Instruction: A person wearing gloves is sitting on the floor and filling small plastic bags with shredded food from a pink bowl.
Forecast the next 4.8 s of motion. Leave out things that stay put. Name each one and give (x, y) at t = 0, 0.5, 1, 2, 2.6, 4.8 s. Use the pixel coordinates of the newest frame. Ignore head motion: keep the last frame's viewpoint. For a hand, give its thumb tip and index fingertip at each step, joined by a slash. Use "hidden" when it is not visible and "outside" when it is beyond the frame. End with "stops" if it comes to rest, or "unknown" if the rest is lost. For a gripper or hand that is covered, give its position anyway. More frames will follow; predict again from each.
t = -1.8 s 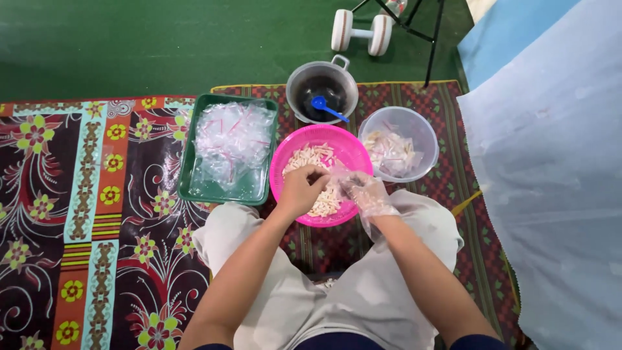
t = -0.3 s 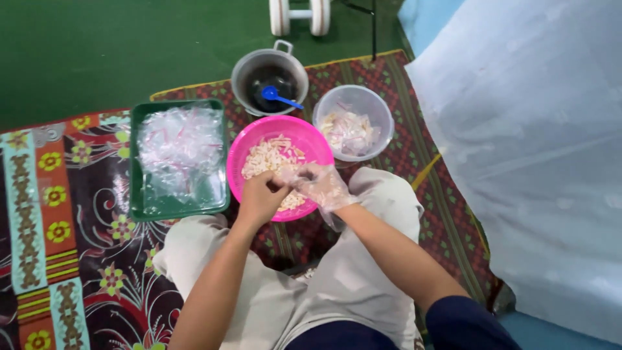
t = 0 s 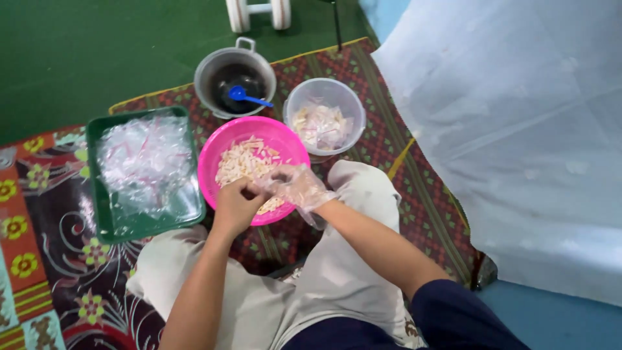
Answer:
small clear zip bag: (260, 186) (265, 182) (264, 178) (264, 198) (253, 179) (207, 156)
left hand: (266, 198)/(259, 196) (268, 195)/(258, 197) (265, 196)/(258, 191) (256, 208)/(261, 202) (252, 185)/(247, 184) (201, 160)/(199, 160)
right hand: (267, 189)/(267, 178) (267, 187)/(264, 179) (263, 187)/(265, 182) (270, 196)/(269, 193) (265, 194)/(264, 185) (245, 201)/(252, 160)

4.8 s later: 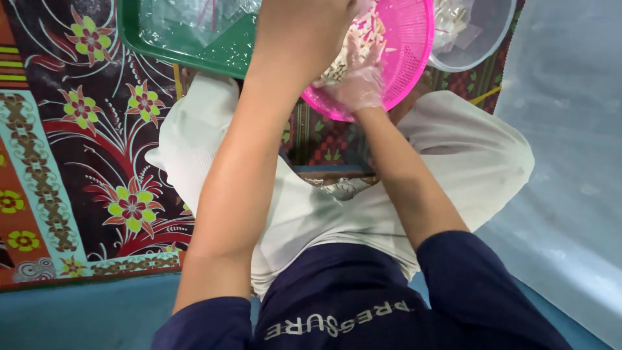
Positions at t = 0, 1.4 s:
right hand: (315, 82)/(353, 32) (307, 59)/(367, 46)

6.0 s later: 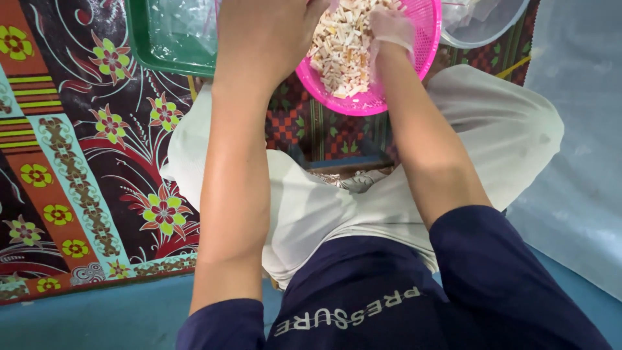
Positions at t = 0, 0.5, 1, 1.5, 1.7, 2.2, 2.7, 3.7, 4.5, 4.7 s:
small clear zip bag: (332, 5) (331, 7) (329, 10) (361, 26) (358, 31) (339, 24) (337, 21) (353, 30) (369, 43) (374, 45)
right hand: (380, 13)/(383, 14) (371, 54)/(366, 45) (384, 42)/(379, 38) (377, 24)/(377, 12) (378, 34)/(366, 16) (369, 53)/(362, 55) (366, 60)/(361, 53) (361, 77)/(369, 23) (365, 62)/(367, 39) (371, 67)/(372, 43)

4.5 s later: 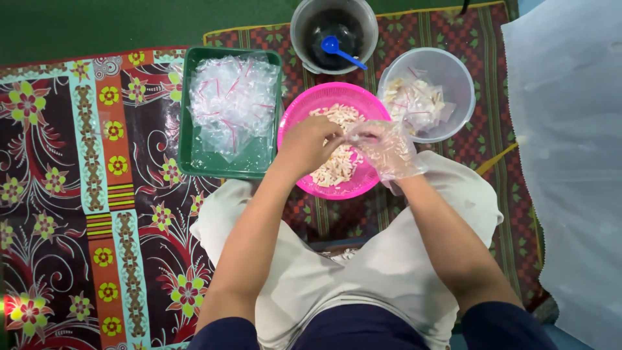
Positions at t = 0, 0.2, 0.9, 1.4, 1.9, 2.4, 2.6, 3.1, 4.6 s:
small clear zip bag: hidden hidden hidden hidden hidden (236, 123) (267, 137) (359, 151) (353, 145)
left hand: (339, 143)/(340, 139) (341, 145)/(343, 143) (331, 149)/(329, 130) (232, 140)/(229, 126) (235, 153)/(225, 149) (231, 123)/(229, 124) (267, 130)/(268, 129) (358, 158)/(353, 145) (353, 157)/(351, 159)
right hand: (348, 150)/(348, 136) (355, 153)/(353, 139) (367, 138)/(363, 136) (391, 156)/(393, 146) (375, 166)/(370, 151) (373, 168)/(368, 155) (351, 163)/(354, 128) (362, 160)/(361, 149) (354, 151)/(354, 140)

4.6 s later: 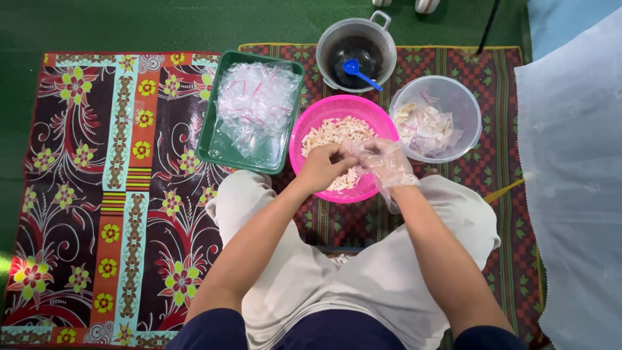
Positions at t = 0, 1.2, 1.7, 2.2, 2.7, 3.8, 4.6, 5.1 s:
small clear zip bag: (354, 152) (350, 152) (352, 157) hidden hidden hidden (329, 141) (326, 141)
left hand: (351, 163)/(349, 164) (341, 156)/(341, 154) (342, 167)/(344, 165) (315, 157)/(313, 158) (301, 163)/(299, 164) (242, 212)/(240, 209) (264, 205)/(261, 201) (317, 150)/(313, 143)
right hand: (354, 158)/(355, 148) (348, 164)/(358, 140) (354, 160)/(358, 148) (364, 150)/(365, 146) (362, 153)/(366, 147) (370, 150)/(371, 148) (367, 146)/(365, 141) (359, 152)/(353, 146)

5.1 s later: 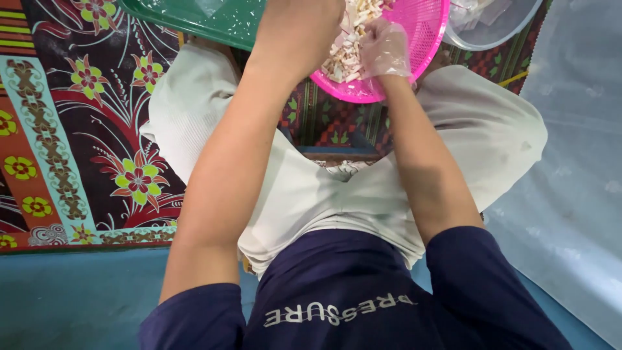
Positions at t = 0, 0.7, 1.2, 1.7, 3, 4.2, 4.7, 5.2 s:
small clear zip bag: (347, 17) (367, 27) (347, 20) (347, 18) (377, 26) outside (345, 16) (351, 13)
left hand: (330, 30)/(326, 16) (348, 27)/(347, 29) (322, 20)/(330, 19) (322, 20)/(331, 16) (353, 34)/(352, 40) (337, 2)/outside (334, 28)/(333, 24) (343, 21)/(344, 17)
right hand: (372, 38)/(365, 26) (388, 30)/(387, 20) (365, 41)/(365, 48) (362, 32)/(356, 27) (386, 44)/(389, 24) outside/(375, 5) (353, 28)/(344, 25) outside

